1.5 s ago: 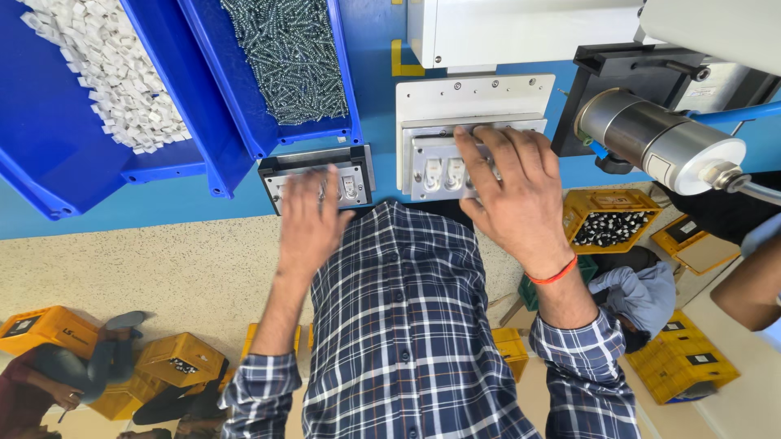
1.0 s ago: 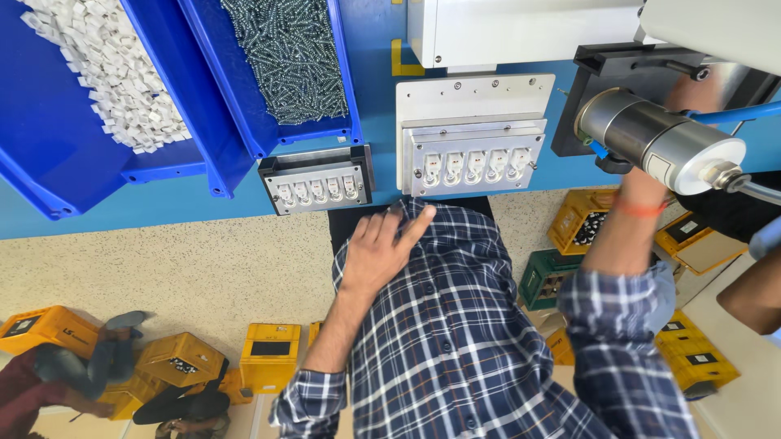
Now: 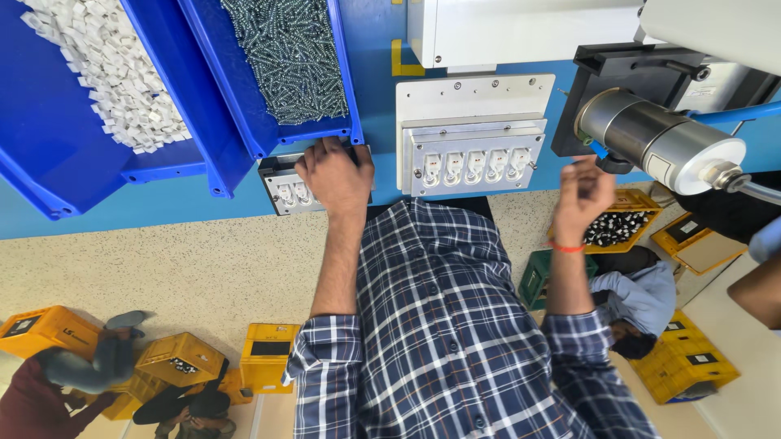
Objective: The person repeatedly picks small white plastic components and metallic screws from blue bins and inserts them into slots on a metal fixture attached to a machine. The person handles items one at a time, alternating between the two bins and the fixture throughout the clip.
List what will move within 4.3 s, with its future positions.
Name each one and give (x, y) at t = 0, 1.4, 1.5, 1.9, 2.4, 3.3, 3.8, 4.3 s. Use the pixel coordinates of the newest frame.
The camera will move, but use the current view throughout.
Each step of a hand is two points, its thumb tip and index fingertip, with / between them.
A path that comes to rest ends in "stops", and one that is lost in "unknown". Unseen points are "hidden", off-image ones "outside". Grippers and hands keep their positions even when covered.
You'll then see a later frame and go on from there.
bunch of metal screws: hidden hidden hidden hidden (288, 194) (314, 229) (297, 225) (271, 228)
left hand: (356, 143)/(332, 139) (152, 225)/(94, 209) (165, 240)/(145, 230) (231, 247)/(224, 234) (256, 186)/(290, 160) (313, 235)/(314, 217) (304, 230)/(305, 218) (275, 229)/(279, 224)
right hand: (569, 165)/(579, 160) (312, 204)/(303, 180) (295, 141)/(277, 99) (294, 80)/(287, 71) (292, 202)/(278, 172) (326, 237)/(316, 214) (335, 234)/(328, 219) (353, 202)/(349, 194)

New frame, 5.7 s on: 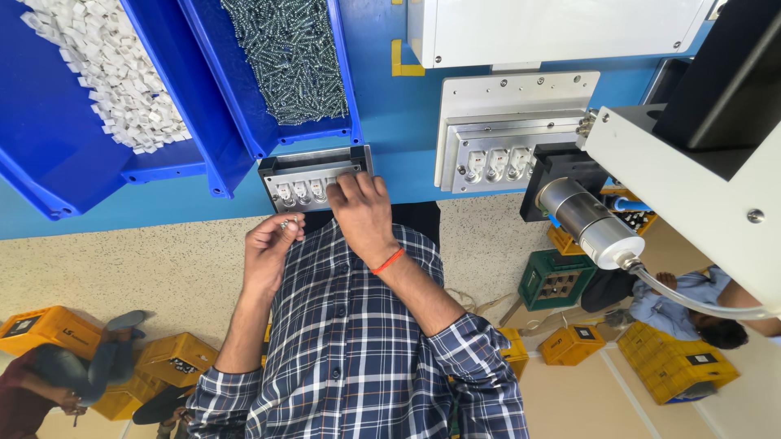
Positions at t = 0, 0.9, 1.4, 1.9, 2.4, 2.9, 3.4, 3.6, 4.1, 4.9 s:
bunch of metal screws: (288, 224) (273, 222) (274, 226) (274, 227) (288, 232) (272, 218) (272, 218) (273, 220) hidden hidden
left hand: (295, 226)/(299, 217) (275, 223)/(286, 209) (280, 225)/(282, 219) (283, 226)/(280, 221) (295, 233)/(300, 225) (272, 223)/(273, 208) (267, 220)/(272, 208) (267, 220)/(272, 209) (258, 219)/(269, 208) (192, 109)/(152, 58)
right hand: (337, 200)/(335, 192) (308, 209)/(305, 198) (307, 203)/(313, 196) (326, 205)/(323, 195) (302, 234)/(297, 224) (309, 207)/(306, 197) (300, 207)/(307, 209) (302, 209)/(302, 200) (290, 221)/(290, 216) (314, 239)/(336, 236)

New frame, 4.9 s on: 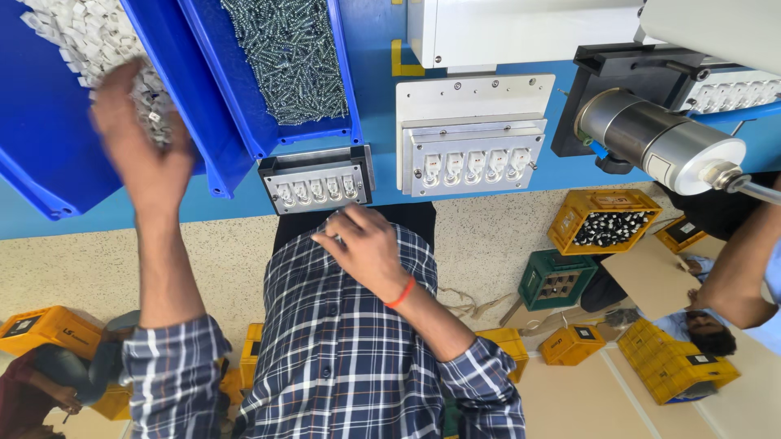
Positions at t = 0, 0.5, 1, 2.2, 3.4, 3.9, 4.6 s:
handful of small white plastic caps: hidden (148, 82) (144, 176) (284, 230) (297, 221) (300, 214) (280, 219)
left hand: (192, 111)/(152, 59) (146, 85)/(164, 66) (120, 143)/(128, 154) (278, 223)/(292, 215) (308, 225)/(309, 210) (299, 212)/(314, 195) (283, 217)/(291, 208)
right hand: (313, 240)/(336, 238) (338, 246)/(356, 242) (311, 250)/(319, 232) (363, 197)/(356, 188) (345, 194)/(344, 182) (340, 208)/(335, 200) (335, 185)/(332, 183)

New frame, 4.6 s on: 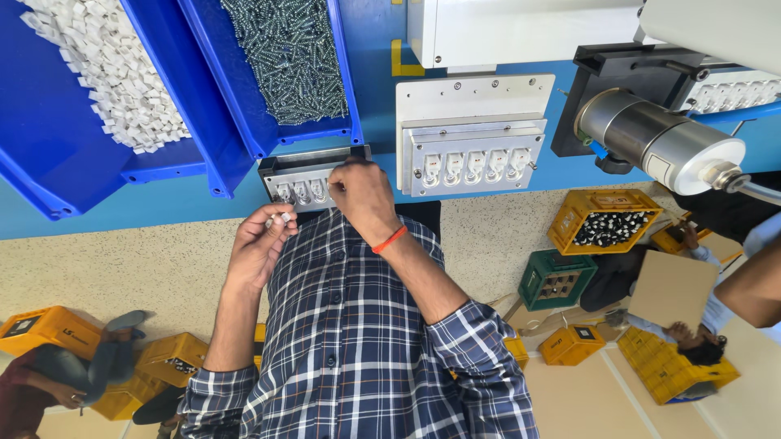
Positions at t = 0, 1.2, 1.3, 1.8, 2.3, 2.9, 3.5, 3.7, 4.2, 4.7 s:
handful of small white plastic caps: (279, 219) (271, 221) (273, 220) (279, 217) (260, 224) (262, 221) hidden hidden hidden hidden
white plastic switch housings: (293, 193) (293, 193) (293, 193) (293, 193) (293, 193) hidden hidden hidden (277, 195) (254, 211)
left hand: (282, 218)/(290, 208) (263, 214)/(276, 210) (267, 216)/(280, 207) (284, 217)/(294, 196) (251, 217)/(261, 215) (260, 221)/(260, 215) (148, 188)/(81, 144) (169, 200)/(153, 189) (283, 208)/(266, 186) (269, 230)/(258, 198)
right hand: (335, 185)/(331, 184) (319, 190)/(315, 187) (317, 187)/(312, 186) (295, 220)/(292, 209) (297, 197)/(294, 192) (277, 224)/(275, 209) (285, 202)/(277, 196) (284, 198)/(279, 197) (291, 194)/(285, 187) (331, 207)/(330, 183)

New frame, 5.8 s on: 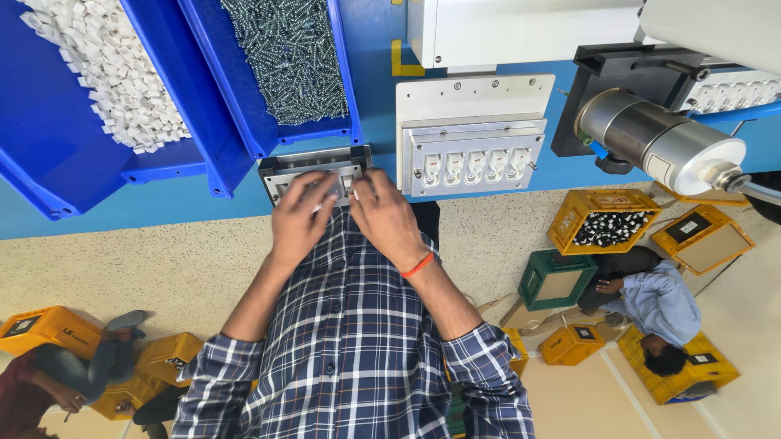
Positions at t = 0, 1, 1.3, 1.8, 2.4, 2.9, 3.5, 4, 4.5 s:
metal five-slot fixture plate: (317, 188) (317, 188) (317, 188) (388, 216) hidden hidden hidden hidden hidden
metal five-slot fixture plate: (476, 165) (476, 165) (476, 165) (476, 165) (495, 218) (323, 196) (323, 189) stops
metal five-slot fixture plate: (735, 93) (735, 93) (735, 93) (735, 93) (735, 93) (634, 121) (479, 164) (485, 164) (485, 164)
left hand: (332, 200)/(331, 180) (103, 146)/(123, 142) (52, 173)/(80, 170) (333, 232)/(321, 225) (462, 231)/(489, 193) (328, 218)/(320, 173) (390, 219)/(387, 194) (408, 227)/(401, 201) (336, 155)/(327, 130)
right hand: (353, 199)/(358, 187) (211, 252)/(185, 241) (305, 197)/(284, 168) (412, 215)/(401, 197) (702, 150)/(730, 135) (702, 146)/(728, 118) (473, 189)/(468, 128) (644, 104)/(709, 68) (671, 79)/(703, 69)

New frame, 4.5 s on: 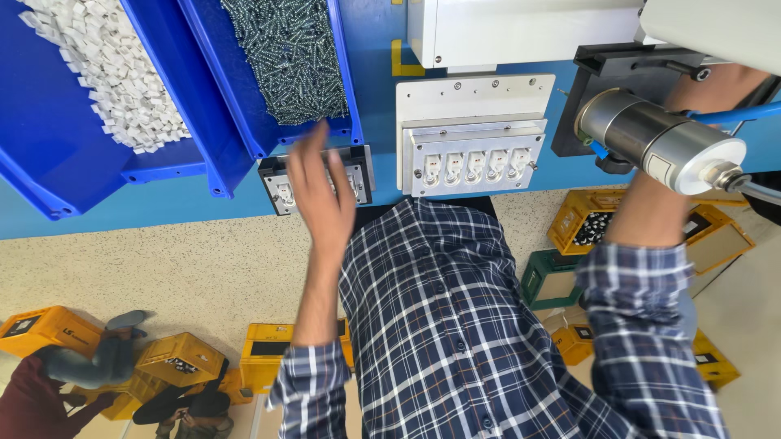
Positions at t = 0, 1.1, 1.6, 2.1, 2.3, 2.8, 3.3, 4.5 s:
bunch of metal screws: hidden (296, 111) (331, 245) (324, 252) (325, 245) (285, 222) (294, 221) (306, 223)
left hand: (332, 156)/(322, 131) (294, 115)/(288, 96) (328, 246)/(323, 233) (320, 254)/(321, 241) (325, 250)/(324, 237) (283, 226)/(282, 217) (291, 225)/(290, 216) (310, 227)/(310, 217)
right hand: (665, 80)/(697, 70) (484, 237)/(486, 231) (341, 254)/(344, 234) (334, 257)/(335, 245) (331, 251)/(336, 239) (352, 206)/(351, 200) (333, 207)/(335, 190) (318, 231)/(310, 218)

